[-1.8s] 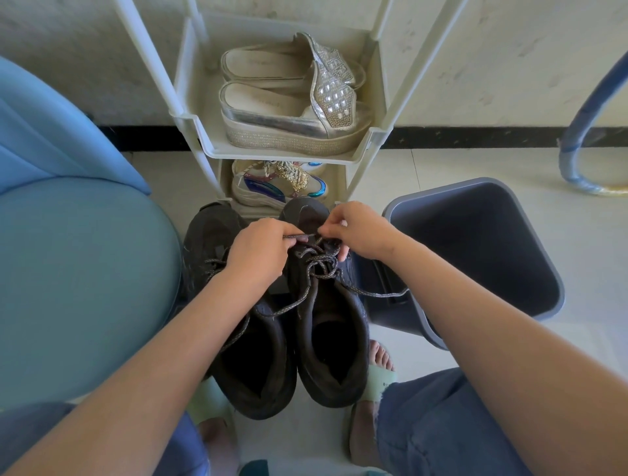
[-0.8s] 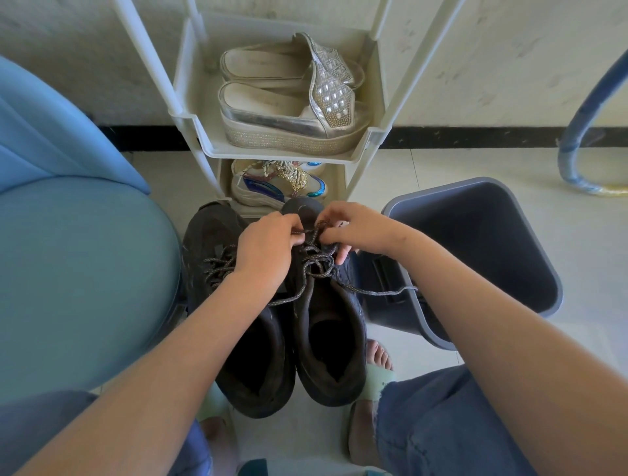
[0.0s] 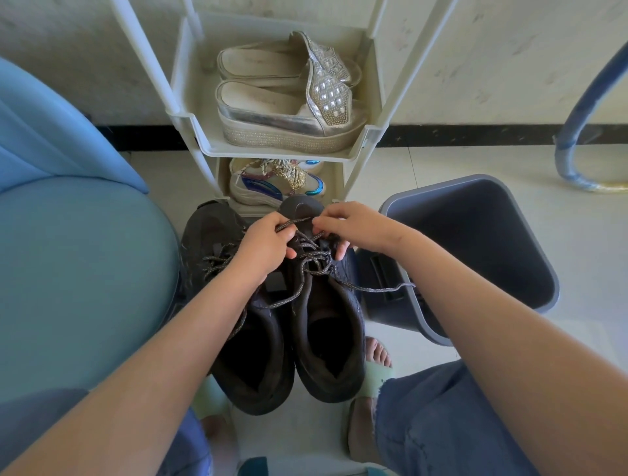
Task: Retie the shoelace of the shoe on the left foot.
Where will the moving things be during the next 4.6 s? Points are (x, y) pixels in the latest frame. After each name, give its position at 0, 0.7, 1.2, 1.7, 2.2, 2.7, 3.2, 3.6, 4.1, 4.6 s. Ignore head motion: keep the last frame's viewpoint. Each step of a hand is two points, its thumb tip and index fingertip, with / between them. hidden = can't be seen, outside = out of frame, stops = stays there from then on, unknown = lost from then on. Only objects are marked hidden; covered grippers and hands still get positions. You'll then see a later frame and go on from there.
left hand: (292, 223)/(295, 228) (287, 223)/(293, 232) (278, 226)/(290, 233) (287, 230)/(290, 241) (284, 218)/(302, 220) (285, 229)/(293, 236) (287, 227)/(293, 237) (285, 220)/(295, 237) stops
right hand: (313, 222)/(316, 233) (296, 232)/(294, 236) (276, 224)/(299, 239) (292, 214)/(296, 228) (323, 241)/(317, 236) (319, 224)/(320, 228) (319, 235)/(318, 232) stops

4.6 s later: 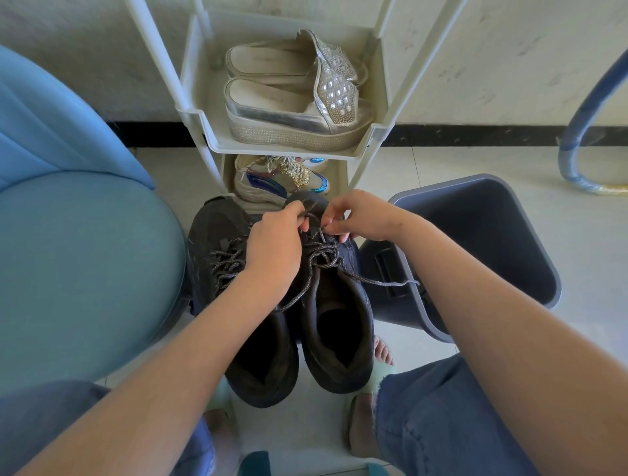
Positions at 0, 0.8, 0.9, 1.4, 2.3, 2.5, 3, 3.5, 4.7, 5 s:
left hand: (294, 217)/(302, 229) (292, 216)/(304, 222) (293, 216)/(303, 223) (293, 217)/(303, 224) (293, 240)/(298, 247) (294, 238)/(304, 238) (312, 241)/(308, 245) (295, 240)/(306, 232) (313, 226)/(307, 226) (318, 225)/(314, 225)
right hand: (326, 229)/(324, 228) (321, 232)/(323, 230) (321, 232)/(323, 230) (320, 231)/(324, 231) (326, 234)/(328, 236) (327, 230)/(328, 231) (327, 228)/(328, 230) (331, 237)/(331, 235) (342, 252)/(336, 248) (335, 248)/(338, 245)

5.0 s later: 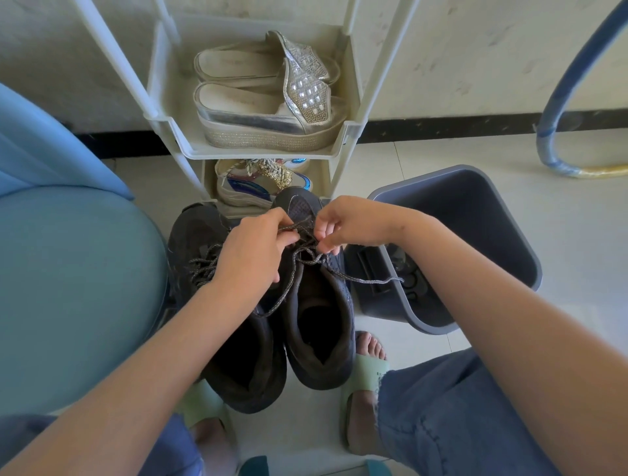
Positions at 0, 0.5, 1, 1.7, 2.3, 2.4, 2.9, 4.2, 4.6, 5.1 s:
dark grey shoelace: (308, 252) (310, 252) (314, 255) (314, 257) (308, 259) (305, 259) (303, 254) (304, 261) (304, 273) (331, 195)
left hand: (296, 226)/(293, 226) (290, 242)/(285, 241) (313, 251)/(304, 253) (314, 245)/(297, 260) (300, 243)/(309, 247) (295, 238)/(307, 246) (277, 231)/(285, 248) (278, 257)/(278, 274) (280, 106)/(320, 134) outside
right hand: (315, 248)/(318, 245) (316, 241)/(320, 241) (315, 241)/(321, 242) (314, 248)/(306, 242) (316, 255)/(314, 255) (311, 254)/(316, 256) (309, 231)/(307, 230) (339, 254)/(341, 264) (332, 208)/(324, 208) outside

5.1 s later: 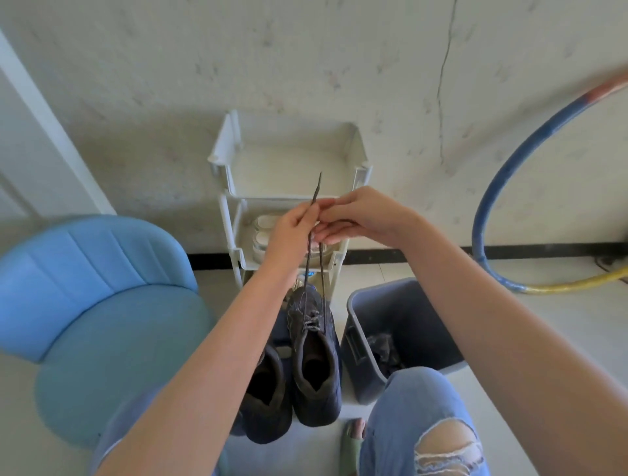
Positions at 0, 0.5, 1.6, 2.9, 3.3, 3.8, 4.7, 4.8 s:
dark grey shoelace: (314, 275) (309, 269) (315, 316) (304, 330) (304, 333) (305, 334) stops
left hand: (317, 205)/(335, 201) (310, 206)/(322, 195) (280, 225)/(291, 228) (300, 337)/(297, 343) (272, 315)/(279, 325) (289, 316)/(289, 307) (294, 315)/(295, 317) (294, 315)/(296, 313)
right hand: (322, 221)/(313, 222) (313, 210)/(305, 218) (341, 223)/(336, 234) (308, 325)/(301, 318) (303, 308)/(315, 314) (311, 321)/(307, 320) (313, 312)/(312, 311) (314, 312)/(313, 311)

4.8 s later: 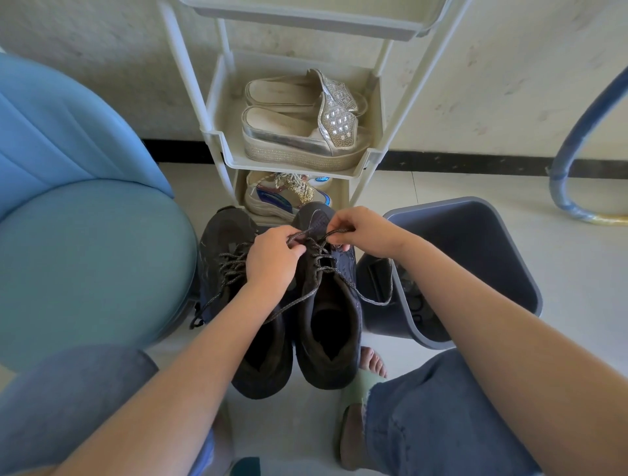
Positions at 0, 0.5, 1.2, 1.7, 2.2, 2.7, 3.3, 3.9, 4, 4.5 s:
left hand: (301, 240)/(303, 237) (302, 236)/(304, 233) (300, 236)/(307, 230) (307, 238)/(305, 235) (313, 241)/(313, 245) (314, 233)/(310, 238) (308, 253)/(310, 253) (313, 241)/(311, 245) (314, 239)/(309, 241) (318, 235)/(311, 233)
right hand: (329, 239)/(328, 237) (335, 252)/(333, 246) (335, 250)/(334, 245) (335, 247)/(333, 241) (344, 242)/(339, 240) (336, 248)/(334, 244) (343, 259)/(338, 255) (334, 252)/(337, 254) (334, 249)/(338, 251) (338, 239)/(338, 241)

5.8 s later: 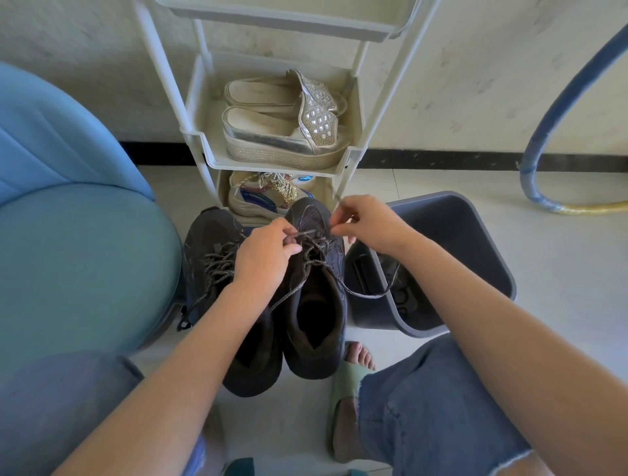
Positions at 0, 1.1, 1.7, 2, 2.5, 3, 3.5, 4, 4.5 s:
left hand: (299, 240)/(296, 233) (309, 248)/(310, 249) (301, 253)/(310, 257) (305, 253)/(309, 253) (296, 243)/(302, 250) (300, 244)/(300, 240) (301, 247)/(302, 240) (306, 246)/(309, 236) (296, 243)/(290, 247)
right hand: (331, 232)/(329, 228) (325, 266)/(320, 261) (327, 256)/(317, 253) (321, 264)/(313, 259) (323, 253)/(321, 255) (323, 255)/(321, 254) (321, 251)/(325, 255) (330, 259)/(322, 254) (326, 254)/(324, 255)

